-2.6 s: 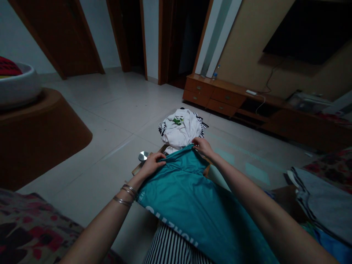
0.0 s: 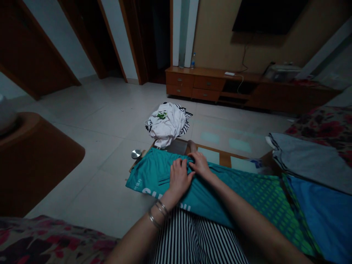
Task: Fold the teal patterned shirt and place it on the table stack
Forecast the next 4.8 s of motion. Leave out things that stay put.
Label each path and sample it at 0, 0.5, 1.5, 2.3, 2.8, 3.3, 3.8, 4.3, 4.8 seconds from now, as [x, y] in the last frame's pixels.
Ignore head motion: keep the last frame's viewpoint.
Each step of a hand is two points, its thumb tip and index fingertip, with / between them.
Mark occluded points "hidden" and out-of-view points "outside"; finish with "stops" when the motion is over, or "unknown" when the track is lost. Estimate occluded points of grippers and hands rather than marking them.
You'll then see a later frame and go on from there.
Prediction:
teal patterned shirt: [217, 194] [214, 194] [212, 194] [215, 196] [218, 193] [218, 191] [213, 188] [203, 185] [214, 186]
left hand: [192, 171]/[188, 162] [178, 162]/[181, 160] [166, 168]/[171, 163] [149, 155]/[152, 153] [148, 155]/[151, 152] [146, 152]/[150, 148] [170, 166]/[167, 155] [167, 164]/[163, 153] [216, 158]/[214, 151]
right hand: [189, 162]/[188, 156] [193, 162]/[194, 160] [191, 157]/[190, 157] [192, 158]/[189, 159] [166, 186]/[166, 186] [169, 182]/[168, 179] [178, 172]/[177, 161] [216, 184]/[216, 174] [301, 234]/[304, 228]

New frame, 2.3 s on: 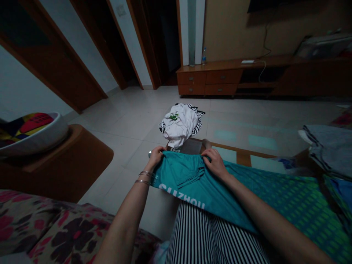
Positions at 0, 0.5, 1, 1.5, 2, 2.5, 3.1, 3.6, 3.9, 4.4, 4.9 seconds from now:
teal patterned shirt: [231, 197] [234, 193] [234, 191] [229, 188] [218, 184] [229, 186] [223, 176] [260, 195] [260, 195] [277, 203] [296, 218]
left hand: [163, 154]/[166, 152] [163, 154]/[165, 151] [161, 152]/[164, 148] [183, 165]/[180, 154] [181, 162]/[176, 152] [231, 156]/[229, 150] [305, 179]/[308, 175] [333, 183]/[339, 177] [333, 177]/[337, 174] outside unknown
right hand: [205, 157]/[202, 157] [180, 183]/[179, 183] [182, 180]/[181, 177] [191, 170]/[190, 160] [232, 184]/[231, 173] [351, 252]/outside [335, 242]/[338, 245] outside outside outside outside

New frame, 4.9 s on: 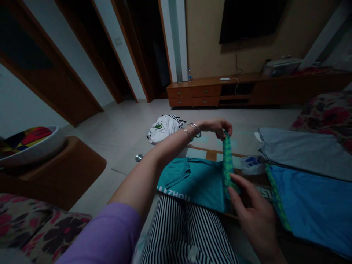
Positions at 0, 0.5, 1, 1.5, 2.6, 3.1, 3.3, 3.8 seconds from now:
teal patterned shirt: [203, 180] [170, 177] [162, 179] [165, 178] [170, 177] [173, 172] [189, 161] outside
right hand: [232, 189]/[230, 178] [153, 185]/[149, 185] [138, 186]/[137, 188] [146, 182]/[144, 180] [194, 165]/[196, 163] [200, 161]/[205, 154] [227, 157]/[232, 146] unknown

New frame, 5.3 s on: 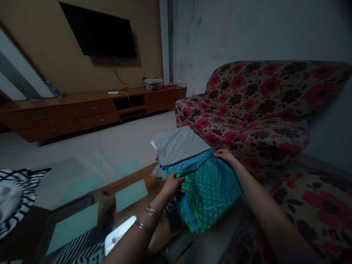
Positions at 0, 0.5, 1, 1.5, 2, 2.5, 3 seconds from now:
right hand: [215, 155]/[216, 155] [213, 147]/[213, 146] [229, 156]/[229, 162] [238, 171]/[236, 168] [213, 160]/[212, 155] [201, 166]/[201, 157] [182, 221]/[177, 214]

